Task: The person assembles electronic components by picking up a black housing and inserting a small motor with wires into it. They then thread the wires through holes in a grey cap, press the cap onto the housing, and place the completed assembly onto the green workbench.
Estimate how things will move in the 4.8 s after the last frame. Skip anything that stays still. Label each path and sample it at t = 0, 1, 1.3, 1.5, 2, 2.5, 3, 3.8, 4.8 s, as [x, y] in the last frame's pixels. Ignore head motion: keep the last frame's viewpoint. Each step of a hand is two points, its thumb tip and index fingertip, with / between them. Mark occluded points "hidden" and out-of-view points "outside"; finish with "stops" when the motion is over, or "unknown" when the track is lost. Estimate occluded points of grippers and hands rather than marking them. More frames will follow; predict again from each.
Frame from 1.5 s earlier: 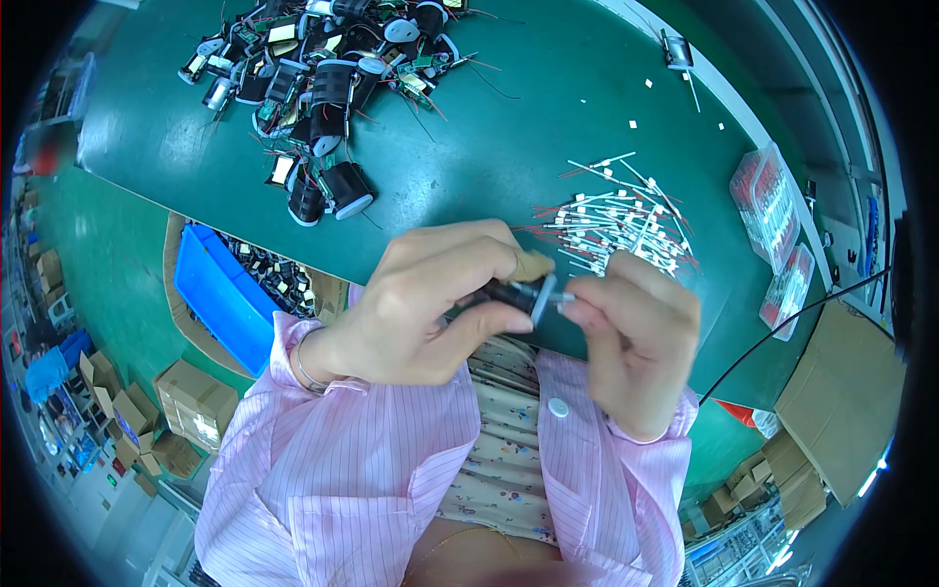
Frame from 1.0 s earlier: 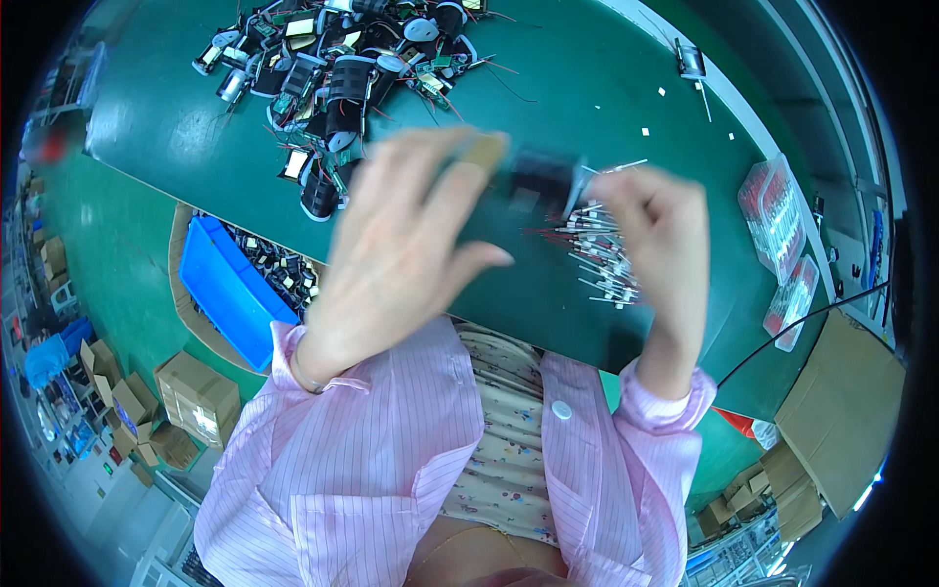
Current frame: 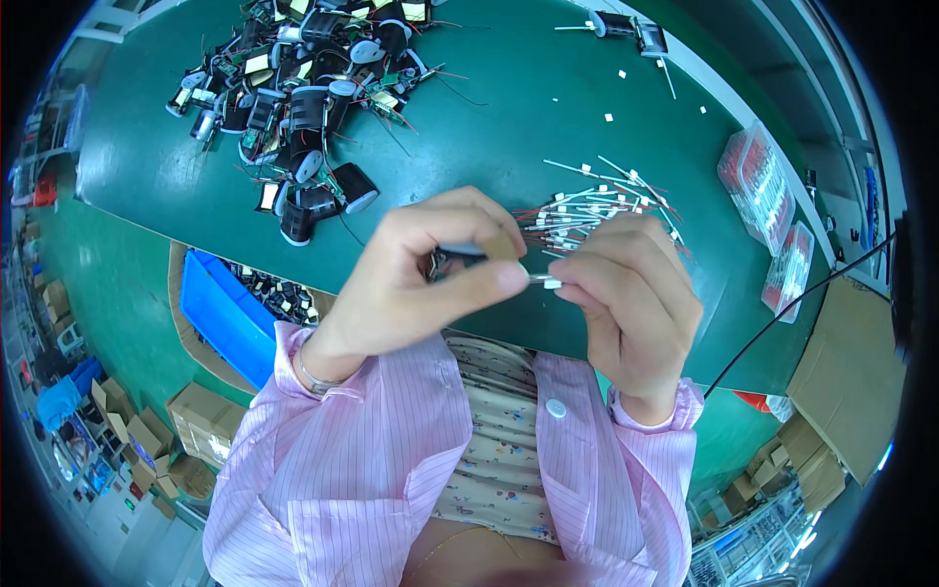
black housing with grey cap: [458, 261] [483, 289] [483, 307] [484, 310] [475, 315] [475, 321] [466, 332] [478, 289] hidden
black housing with grey cap: [352, 186] [352, 186] [352, 186] [352, 186] [352, 186] [352, 186] [352, 186] [352, 186] [377, 191]
metal tube with red wires: [549, 279] [656, 307] [643, 325] [631, 343] [598, 361] [581, 381] [549, 336] [532, 298] hidden
left hand: [506, 279]/[517, 264] [525, 326]/[539, 254] [518, 337]/[517, 211] [506, 327]/[516, 210] [512, 325]/[519, 220] [507, 340]/[519, 229] [517, 376]/[518, 274] [500, 308]/[503, 267] [380, 198]/[382, 134]
right hand: [562, 290]/[568, 263] [585, 317]/[599, 299] [572, 322]/[584, 306] [566, 326]/[575, 312] [543, 332]/[557, 311] [528, 337]/[539, 320] [535, 345]/[535, 308] [537, 318]/[539, 295] [595, 166]/[592, 158]

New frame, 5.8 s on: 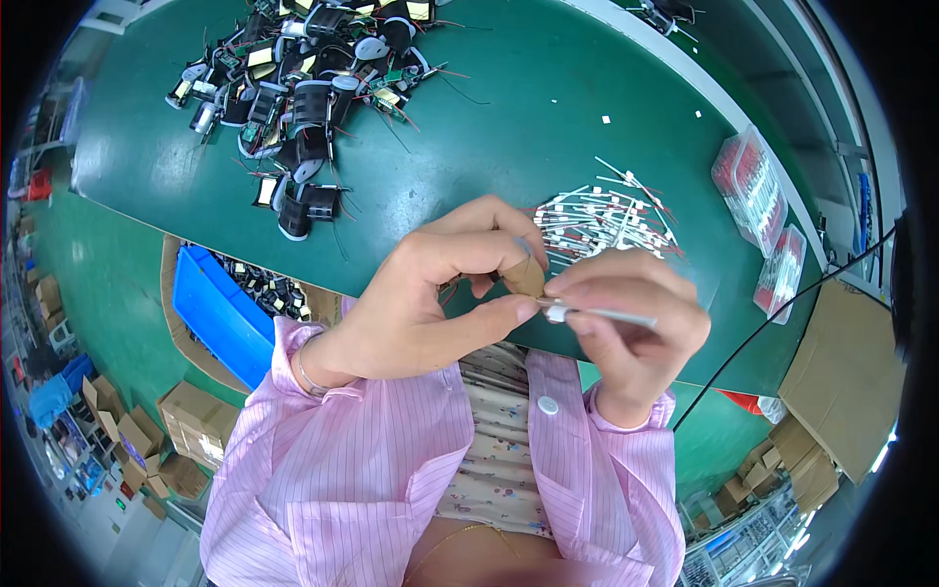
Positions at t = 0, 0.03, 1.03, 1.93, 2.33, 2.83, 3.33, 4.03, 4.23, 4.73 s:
black housing with grey cap: [484, 273] [484, 274] [513, 299] [508, 310] [502, 315] [495, 328] [495, 330] hidden hidden hidden
metal tube with red wires: [565, 310] [562, 312] [653, 339] [611, 366] [603, 372] [591, 379] [591, 370] [567, 391] [577, 384] [568, 388]
left hand: [523, 314]/[523, 307] [522, 317]/[522, 310] [515, 311]/[539, 219] [508, 314]/[537, 235] [516, 321]/[538, 245] [514, 316]/[536, 272] [513, 330]/[526, 275] [506, 307]/[519, 268] [508, 303]/[521, 266] [502, 308]/[519, 263]
right hand: [560, 313]/[567, 294] [557, 316]/[562, 298] [592, 320]/[605, 311] [568, 345]/[579, 320] [564, 345]/[571, 327] [557, 343]/[569, 327] [548, 334]/[568, 321] [533, 342]/[553, 332] [540, 335]/[564, 328] [534, 340]/[551, 332]

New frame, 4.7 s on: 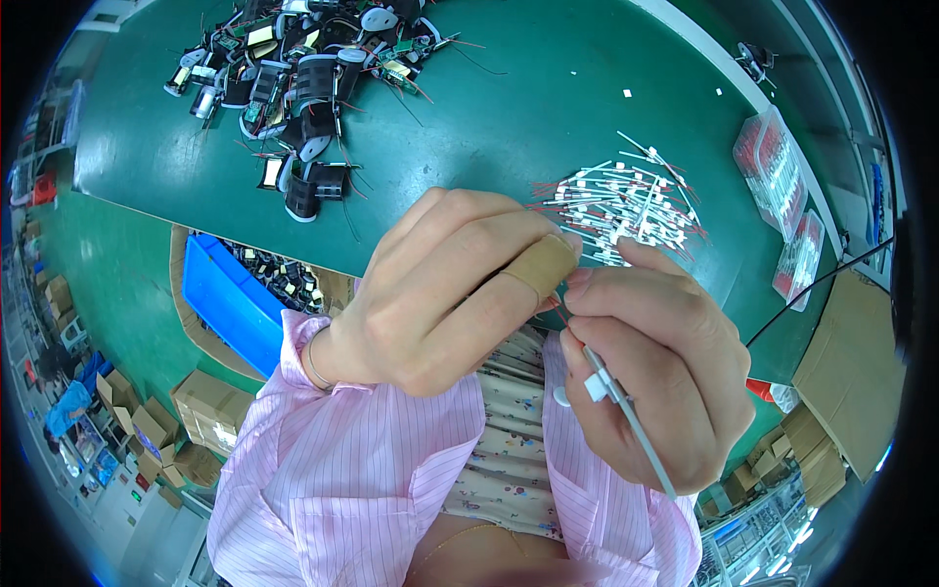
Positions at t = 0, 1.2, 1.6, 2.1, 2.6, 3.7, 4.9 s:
black housing with grey cap: hidden [523, 292] [513, 317] [516, 259] [561, 90] outside outside
black housing with grey cap: [302, 197] [302, 197] [302, 197] [302, 197] hidden [489, 242] [538, 262]
metal tube with red wires: [605, 379] [610, 325] [599, 294] [567, 261] [606, 100] hidden hidden
metal tube with red wires: hidden hidden hidden hidden hidden [589, 253] [703, 289]
left hand: [528, 289]/[550, 240] [554, 322]/[556, 239] [553, 368]/[570, 255] [538, 288]/[541, 226] [383, 197]/[379, 137] [497, 256]/[527, 229] [526, 262]/[555, 226]
right hand: [567, 325]/[589, 317] [558, 320]/[597, 261] [578, 306]/[604, 280] [558, 291]/[569, 277] [607, 103]/[607, 112] [570, 261]/[582, 233] [613, 304]/[629, 286]

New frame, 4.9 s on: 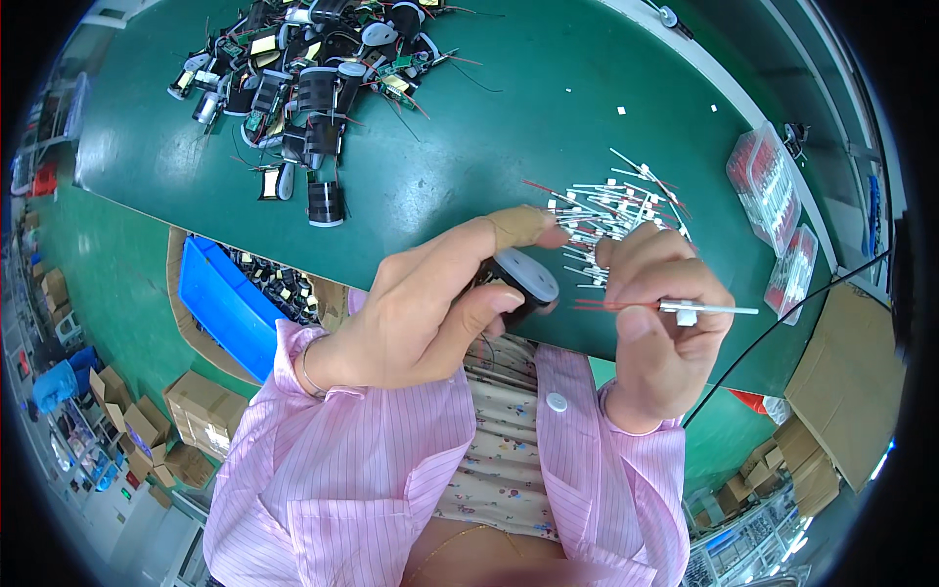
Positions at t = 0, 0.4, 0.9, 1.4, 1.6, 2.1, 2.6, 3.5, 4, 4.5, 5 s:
black housing with grey cap: [515, 283] [521, 262] [529, 288] [539, 291] [535, 292] [531, 295] [518, 293] [514, 281] [489, 291] [464, 293] [474, 302]
metal tube with red wires: [684, 307] [674, 294] [653, 346] [638, 349] [636, 354] [617, 370] [611, 370] [591, 323] [569, 291] [550, 300] [559, 298]
left hand: [511, 278]/[541, 244] [530, 302]/[519, 188] [536, 315]/[544, 233] [537, 307]/[543, 231] [534, 315]/[544, 235] [533, 316]/[541, 234] [530, 318]/[535, 234] [530, 320]/[539, 229] [528, 347]/[534, 253] [509, 341]/[511, 258] [514, 350]/[516, 258]
right hand: [596, 320]/[611, 303] [609, 290]/[614, 275] [590, 325]/[601, 307] [584, 317]/[592, 302] [585, 319]/[590, 304] [577, 326]/[582, 313] [570, 328]/[574, 316] [561, 333]/[585, 280] [571, 299]/[584, 271] [561, 303]/[577, 285] [560, 319]/[576, 297]

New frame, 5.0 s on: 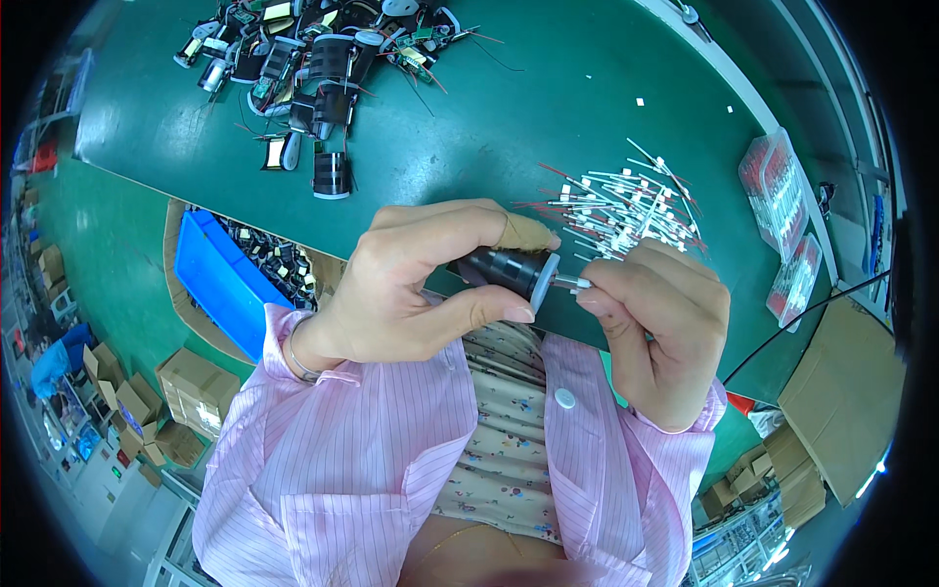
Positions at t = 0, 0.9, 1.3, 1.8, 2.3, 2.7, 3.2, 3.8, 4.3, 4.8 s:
black housing with grey cap: [512, 273] [503, 277] [504, 298] [473, 282] [684, 5] [740, 20] stops
black housing with grey cap: [332, 175] [332, 175] [332, 175] [332, 175] [336, 180] [371, 191] [427, 203] [527, 247] [501, 283] [503, 287]
metal tube with red wires: [577, 283] [567, 292] [566, 313] [567, 290] hidden hidden hidden hidden hidden hidden
metal tube with red wires: hidden hidden hidden hidden hidden [652, 156] [689, 173] [615, 274] [648, 299] [654, 282]
left hand: [527, 335]/[534, 238] [519, 329]/[538, 252] [527, 353]/[532, 262] [541, 317]/[543, 248] [361, 195]/[330, 156] [374, 195]/[370, 159] [314, 203]/[398, 145] [579, 283]/[567, 284] [543, 292]/[548, 288] [545, 298]/[556, 292]
right hand: [576, 305]/[595, 282] [586, 317]/[597, 270] [556, 334]/[578, 287] [558, 302]/[576, 284] [690, 23]/[671, 19] [659, 158]/[657, 148] [693, 176]/[690, 152] [615, 276]/[624, 260] [611, 309]/[634, 257] [591, 306]/[609, 283]

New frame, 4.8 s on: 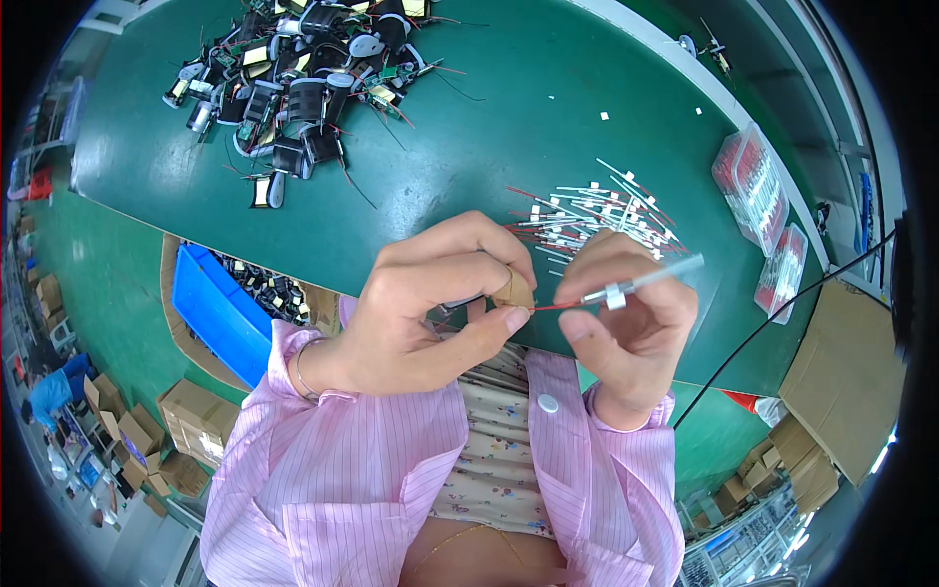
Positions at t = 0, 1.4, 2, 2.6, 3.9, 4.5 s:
black housing with grey cap: [467, 308] [493, 301] [488, 310] [490, 314] hidden [603, 198]
metal tube with red wires: [612, 292] [629, 326] [610, 355] [589, 369] [585, 232] [576, 301]
left hand: [508, 316]/[518, 309] [520, 332]/[507, 197] [518, 340]/[496, 204] [516, 338]/[493, 207] [436, 205]/[435, 172] [535, 312]/[531, 306]
right hand: [554, 320]/[566, 298] [560, 315]/[573, 294] [546, 326]/[563, 309] [544, 340]/[550, 318] [583, 222]/[570, 212] [574, 305]/[562, 292]

